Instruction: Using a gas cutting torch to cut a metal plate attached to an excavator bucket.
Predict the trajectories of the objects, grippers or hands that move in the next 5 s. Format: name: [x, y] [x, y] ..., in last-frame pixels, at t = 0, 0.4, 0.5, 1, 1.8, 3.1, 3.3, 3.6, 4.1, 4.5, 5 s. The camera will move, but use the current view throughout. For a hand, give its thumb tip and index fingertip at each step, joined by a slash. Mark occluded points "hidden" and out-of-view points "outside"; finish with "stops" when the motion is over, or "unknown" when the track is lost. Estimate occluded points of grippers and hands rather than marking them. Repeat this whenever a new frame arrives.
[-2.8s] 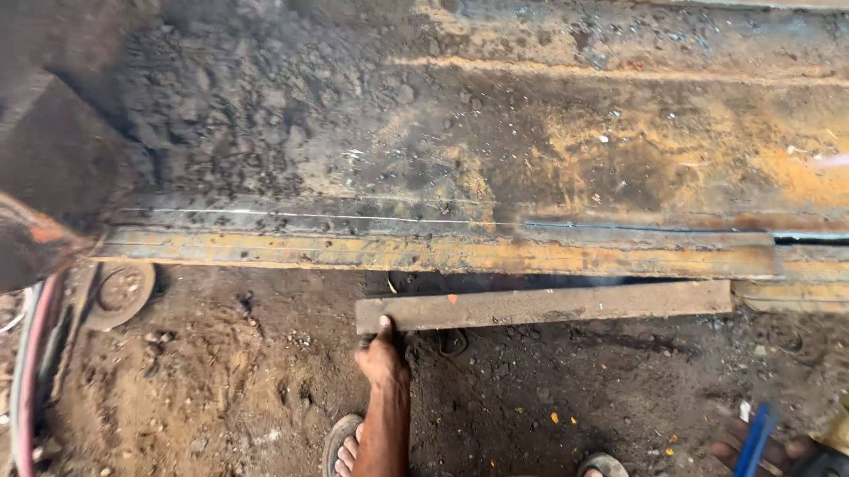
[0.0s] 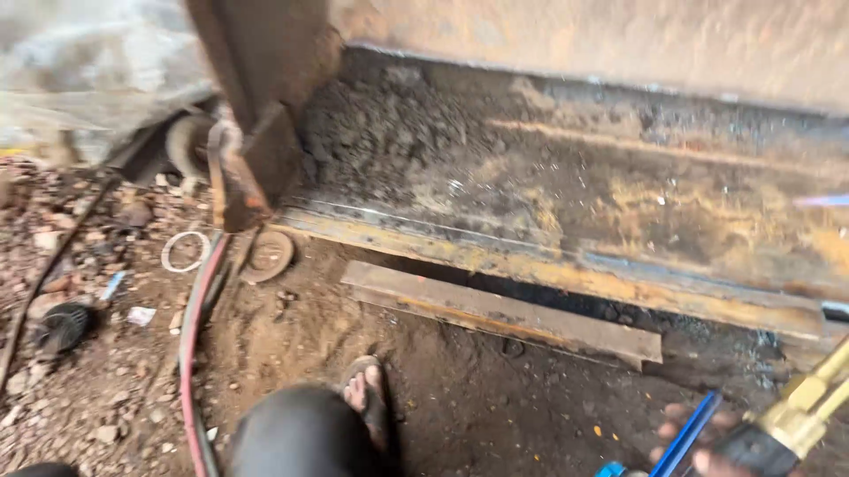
brass gas cutting torch: [793, 424] [555, 294] [497, 302] [372, 344] [454, 361] [521, 376] [535, 376] [611, 372] [517, 376] [667, 320] [720, 354]
right hand: [704, 461]/[720, 425] [530, 362]/[545, 321] [478, 364]/[490, 322] [397, 375]/[397, 342] [482, 409]/[485, 361] [520, 397]/[543, 379] [559, 397]/[580, 390] [610, 428]/[615, 413] [523, 431]/[546, 417] [630, 367]/[624, 356] [661, 390]/[651, 327]

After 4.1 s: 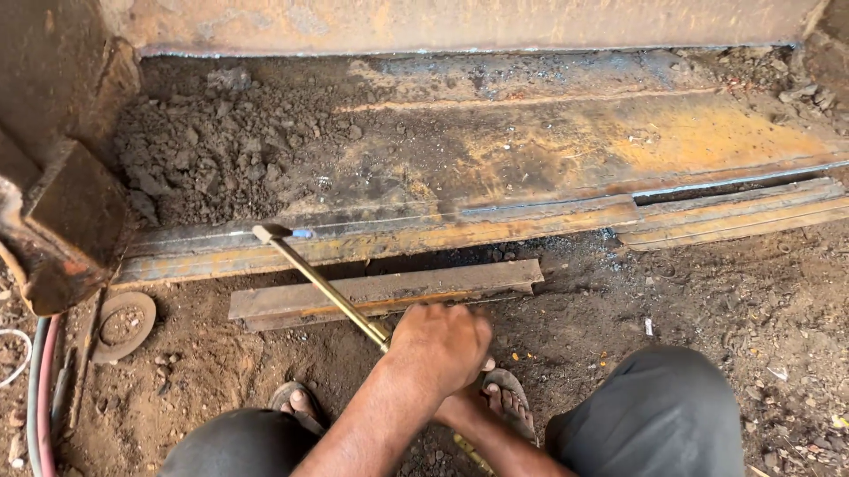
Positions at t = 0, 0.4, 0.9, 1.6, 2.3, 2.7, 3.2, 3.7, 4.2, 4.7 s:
brass gas cutting torch: [381, 337] [470, 234] [498, 243] [482, 242] [495, 231] [500, 282] [510, 279] [508, 306] [491, 314] [491, 312]
left hand: [473, 351]/[460, 337] [475, 298]/[457, 270] [410, 336]/[430, 331] [400, 320]/[403, 327] [430, 335]/[433, 334] [493, 369]/[469, 330] [493, 370]/[477, 336] [510, 392]/[481, 367] [512, 399]/[479, 378] [509, 395]/[476, 373]
right hand: [402, 379]/[417, 357] [459, 284]/[453, 277] [471, 288]/[452, 244] [455, 282]/[430, 245] [461, 274]/[456, 233] [470, 313]/[468, 316] [476, 309]/[473, 299] [485, 338]/[477, 342] [476, 346]/[476, 353] [476, 343]/[475, 347]

